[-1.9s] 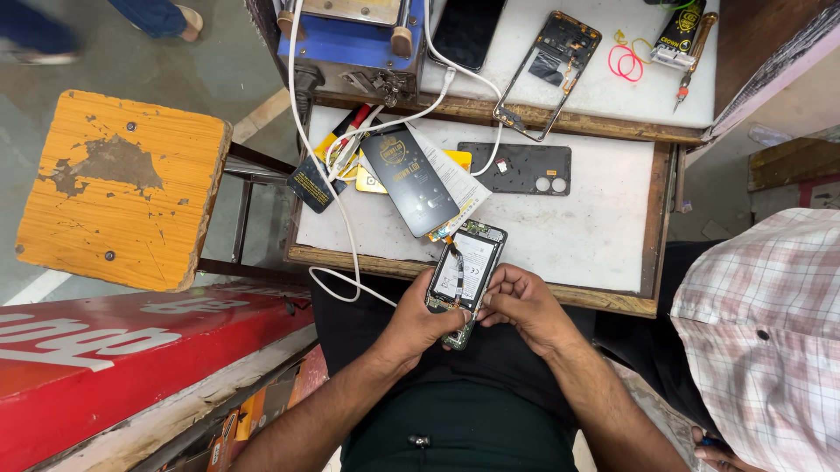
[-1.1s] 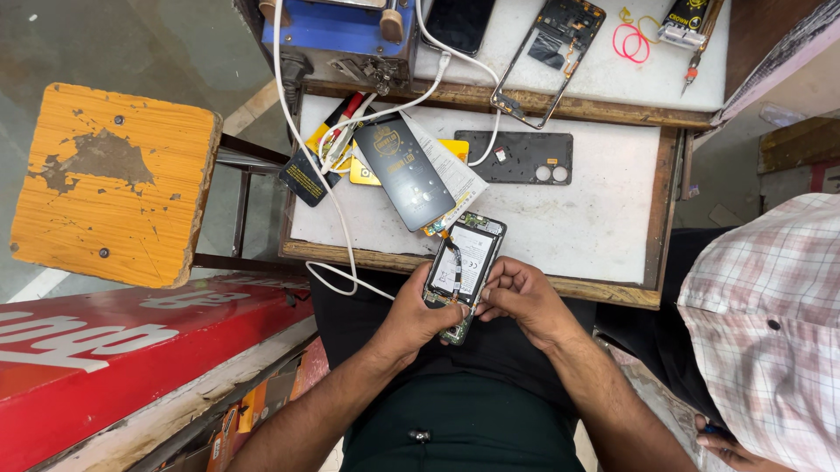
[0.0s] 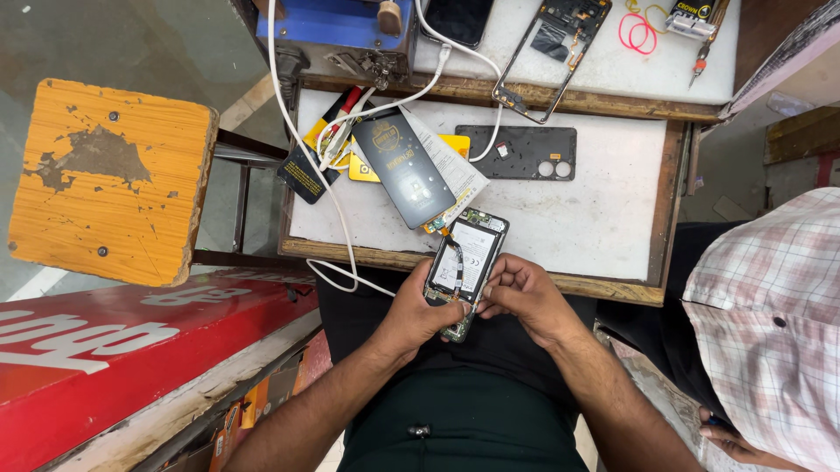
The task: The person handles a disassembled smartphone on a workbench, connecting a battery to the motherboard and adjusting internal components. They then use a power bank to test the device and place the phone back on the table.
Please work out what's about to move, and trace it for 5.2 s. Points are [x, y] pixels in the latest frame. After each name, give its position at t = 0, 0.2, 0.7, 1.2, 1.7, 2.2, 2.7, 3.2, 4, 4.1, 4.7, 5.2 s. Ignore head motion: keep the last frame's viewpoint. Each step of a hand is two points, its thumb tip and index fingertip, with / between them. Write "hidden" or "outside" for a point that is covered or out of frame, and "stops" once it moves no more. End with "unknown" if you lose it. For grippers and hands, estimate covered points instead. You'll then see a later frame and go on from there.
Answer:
opened phone body with white battery: [466, 270] [466, 266] [514, 258] [524, 228] [521, 228] [521, 228] [521, 228] [521, 228] [516, 231] [517, 232] [522, 222] [523, 220]
black replacement screen with gold print: [404, 168] [404, 168] [412, 178] [413, 188] [410, 188] [410, 188] [410, 188] [410, 188] [411, 190] stops
white printed paper sleeve: [438, 168] [438, 168] [438, 168] [438, 168] [438, 168] [438, 168] [438, 168] [438, 168] [416, 164] [415, 170] [407, 185] [406, 181]
left hand: [466, 307]/[461, 270] [473, 301]/[463, 269] [495, 318]/[502, 308] [488, 329]/[492, 314] [492, 324]/[494, 308] [471, 282]/[469, 267] [467, 270]/[468, 256] [474, 260]/[470, 240] [385, 217]/[368, 140] [384, 218]/[364, 146] [385, 229]/[358, 174] [386, 225]/[359, 181]
right hand: [485, 288]/[485, 284] [494, 277]/[487, 273] [549, 263]/[528, 244] [564, 202]/[556, 187] [537, 274]/[524, 267] [449, 280]/[445, 275] [445, 270]/[444, 252] [450, 242]/[455, 209] [551, 270]/[570, 216] [546, 267]/[567, 211] [546, 254]/[575, 207] [540, 254]/[576, 204]

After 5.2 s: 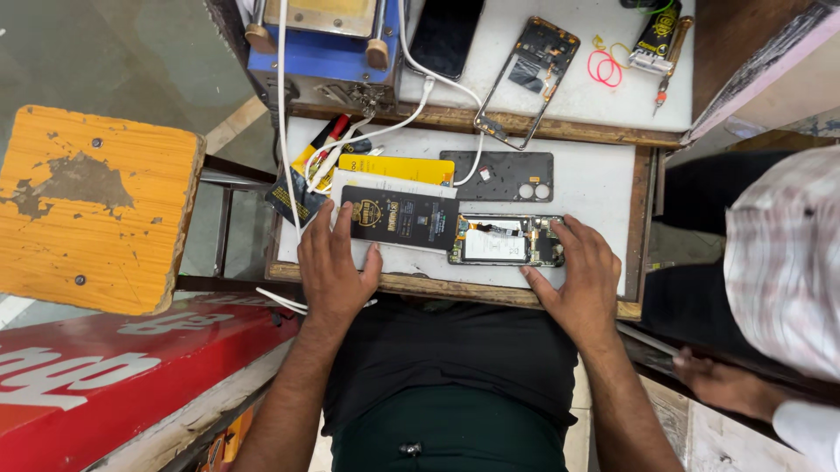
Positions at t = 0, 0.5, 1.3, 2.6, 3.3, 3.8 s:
dark gray phone back cover: [496, 176] [496, 176] [494, 174] [521, 180] stops
right hand: [524, 272]/[557, 224] [524, 268]/[555, 223] [537, 208]/[540, 147] [579, 202]/[573, 161] [580, 207]/[572, 165] [581, 210]/[573, 169]

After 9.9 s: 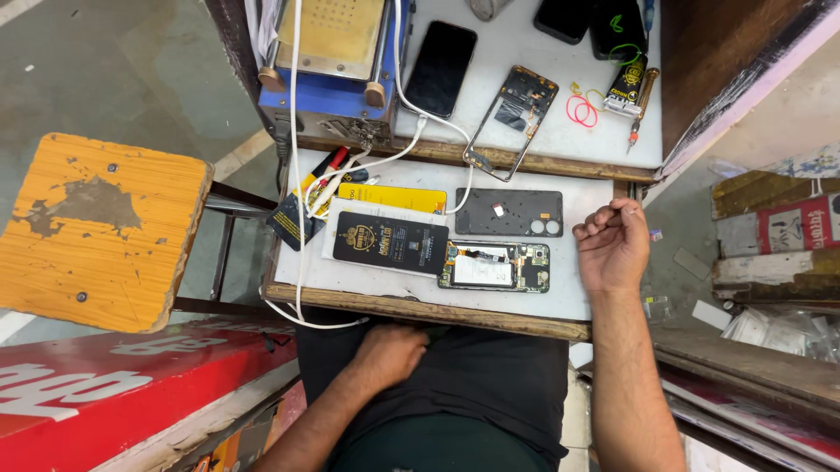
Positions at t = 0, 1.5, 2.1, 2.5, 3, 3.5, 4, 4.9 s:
left hand: [430, 350]/[434, 341] [428, 380]/[424, 366] [425, 377]/[423, 364] [430, 380]/[431, 360] [419, 344]/[416, 334] [416, 303]/[410, 301] [422, 292]/[396, 299] [425, 294]/[391, 298]
right hand: [629, 199]/[619, 201] [616, 198]/[606, 198] [614, 195]/[601, 195] [608, 193]/[595, 192] [600, 190]/[589, 191] [588, 187]/[575, 185] [581, 184]/[567, 182] [581, 186]/[564, 187]

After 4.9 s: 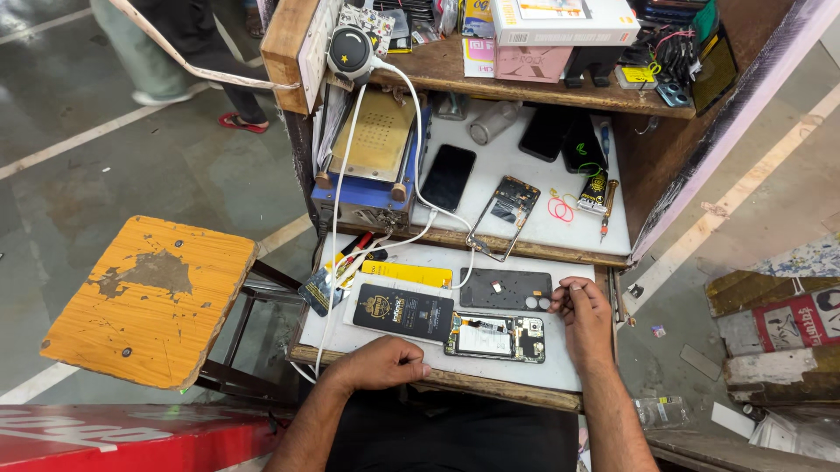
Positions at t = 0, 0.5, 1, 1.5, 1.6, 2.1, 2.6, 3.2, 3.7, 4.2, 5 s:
left hand: [433, 372]/[400, 375] [433, 374]/[402, 380] [431, 381]/[412, 388] [435, 379]/[414, 386] [435, 379]/[414, 386] [436, 378]/[414, 386] [431, 378]/[409, 384] [430, 375]/[409, 382] [433, 378]/[412, 385] [394, 350]/[390, 330] [414, 358]/[404, 334]
right hand: [573, 273]/[558, 273] [575, 273]/[559, 274] [575, 277]/[561, 277] [580, 283]/[566, 285] [579, 284]/[566, 285] [578, 284]/[564, 285] [571, 284]/[556, 286] [567, 281]/[553, 282] [571, 284]/[556, 285] [577, 290]/[563, 291] [581, 293]/[567, 294]

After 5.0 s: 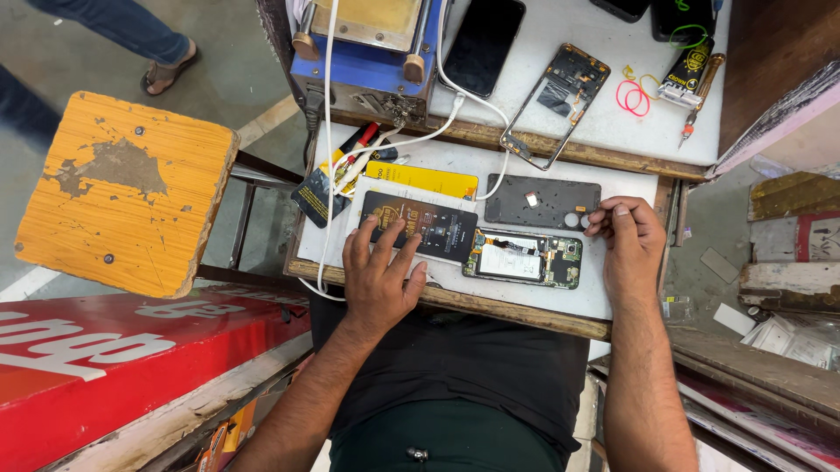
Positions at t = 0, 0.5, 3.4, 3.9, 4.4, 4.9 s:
black smartphone in a case: [622, 5] [622, 5] hidden [753, 107] [743, 244] [745, 243]
left hand: [424, 263]/[414, 237] [449, 280]/[444, 240] [433, 255]/[437, 224] [435, 255]/[440, 231] [429, 250]/[434, 227] [440, 250]/[438, 225]

